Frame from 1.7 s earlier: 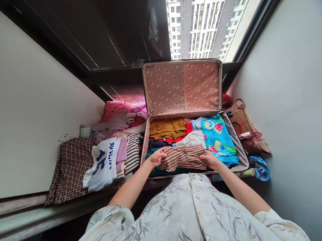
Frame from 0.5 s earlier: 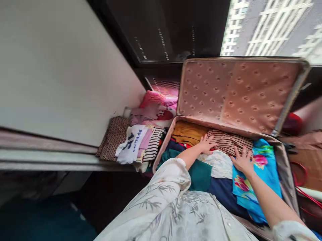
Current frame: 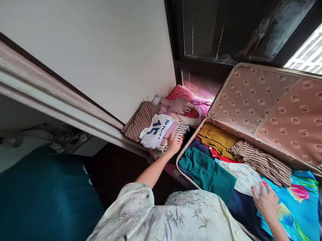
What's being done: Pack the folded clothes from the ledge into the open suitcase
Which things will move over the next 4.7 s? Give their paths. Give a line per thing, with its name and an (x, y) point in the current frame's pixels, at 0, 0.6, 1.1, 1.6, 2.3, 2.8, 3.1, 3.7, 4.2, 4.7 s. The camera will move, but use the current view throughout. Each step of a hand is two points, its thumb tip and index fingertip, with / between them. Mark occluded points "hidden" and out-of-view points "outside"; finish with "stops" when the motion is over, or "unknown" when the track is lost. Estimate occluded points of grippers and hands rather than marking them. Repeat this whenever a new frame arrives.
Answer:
white number 15 jersey: (157, 130) (158, 128) (162, 141) (200, 151) (259, 209) (269, 221) (270, 223) stops
white shirt with pink print: hidden hidden (157, 128) (157, 128) (157, 128) (157, 128) (157, 128) (160, 129) (159, 130) (170, 141)
left hand: (181, 142)/(181, 135) (150, 131)/(150, 128) (165, 153)/(162, 156) (193, 171)/(196, 173) (233, 202)/(238, 207) (234, 214)/(251, 217) (229, 213)/(241, 211) (158, 137)/(156, 133) (151, 131)/(154, 130) (163, 137)/(164, 139)
right hand: (253, 186)/(257, 179) (192, 157)/(194, 153) (170, 140)/(170, 145) (208, 162)/(211, 156) (296, 236)/(305, 236) outside/(301, 234) outside/(294, 235) (225, 188)/(225, 180) (204, 175)/(204, 168) (195, 162)/(194, 151)

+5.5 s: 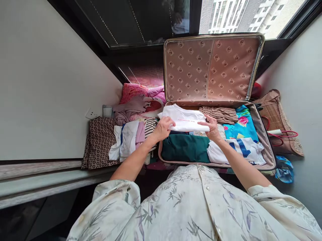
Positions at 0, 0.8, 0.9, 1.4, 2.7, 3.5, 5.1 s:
white shirt with pink print: (184, 119) (183, 132) (183, 132) (178, 132) stops
white shirt with blue trim: (129, 138) (129, 138) (129, 138) (124, 139) (191, 133) (224, 126) (223, 128)
left hand: (169, 130)/(174, 127) (184, 139)/(182, 127) (183, 141)/(183, 128) (132, 152)/(128, 143) (178, 134)/(183, 130) (221, 130)/(221, 119) (129, 145)/(128, 142)
right hand: (201, 127)/(198, 124) (187, 139)/(186, 129) (188, 138)/(187, 129) (176, 137)/(175, 130) (199, 134)/(197, 119) (230, 131)/(233, 123) (170, 134)/(168, 129)

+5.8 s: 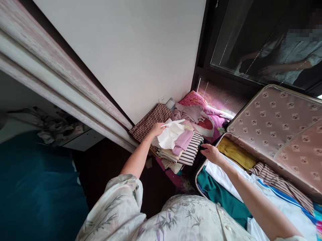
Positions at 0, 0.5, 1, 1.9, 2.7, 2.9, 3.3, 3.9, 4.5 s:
small cream-white garment: (170, 134) (173, 134) (173, 136) (208, 163) (225, 163) (228, 155) (224, 155) (227, 153) (227, 153)
pink top: (183, 141) (183, 141) (183, 141) (183, 141) (183, 141) (183, 141) (183, 141) (183, 141) (177, 135)
left hand: (165, 127)/(166, 127) (173, 141)/(173, 141) (172, 140)/(169, 137) (205, 183)/(211, 181) (210, 172)/(215, 166) (211, 171)/(216, 161) (218, 176)/(219, 161) (185, 145)/(184, 141) (180, 139)/(180, 138)
right hand: (201, 150)/(198, 146) (200, 152)/(196, 148) (206, 159)/(203, 156) (215, 162)/(215, 157) (235, 158)/(237, 148) (237, 153)/(244, 145) (220, 156)/(220, 148) (221, 160)/(222, 154) (210, 155)/(208, 147)

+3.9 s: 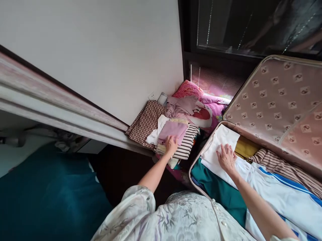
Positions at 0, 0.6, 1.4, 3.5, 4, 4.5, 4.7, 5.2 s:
pink top: (173, 131) (170, 131) (168, 131) outside outside outside outside outside
left hand: (178, 140)/(177, 136) (174, 135)/(174, 133) (167, 131)/(168, 131) unknown
right hand: (218, 151)/(219, 144) (203, 148)/(202, 140) (196, 151)/(196, 144) outside unknown

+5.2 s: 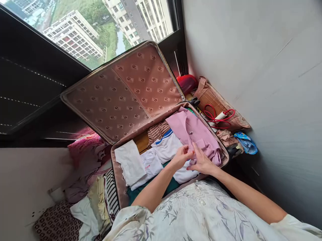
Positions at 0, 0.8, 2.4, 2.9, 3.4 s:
pink top: (195, 136) (195, 140) outside hidden outside
left hand: (194, 151)/(194, 149) (170, 132)/(174, 132) unknown
right hand: (189, 162)/(190, 143) (212, 165)/(201, 158) unknown

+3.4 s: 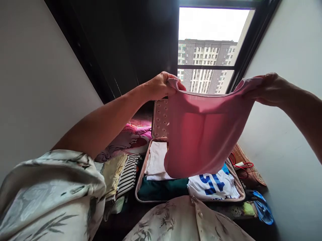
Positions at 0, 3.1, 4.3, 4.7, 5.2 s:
pink top: (202, 131) (188, 166) (189, 163) (188, 169) (193, 176)
right hand: (239, 89)/(241, 92) (201, 154)/(202, 155) (204, 160)/(204, 156) (207, 175)/(203, 170) (213, 181)/(211, 183)

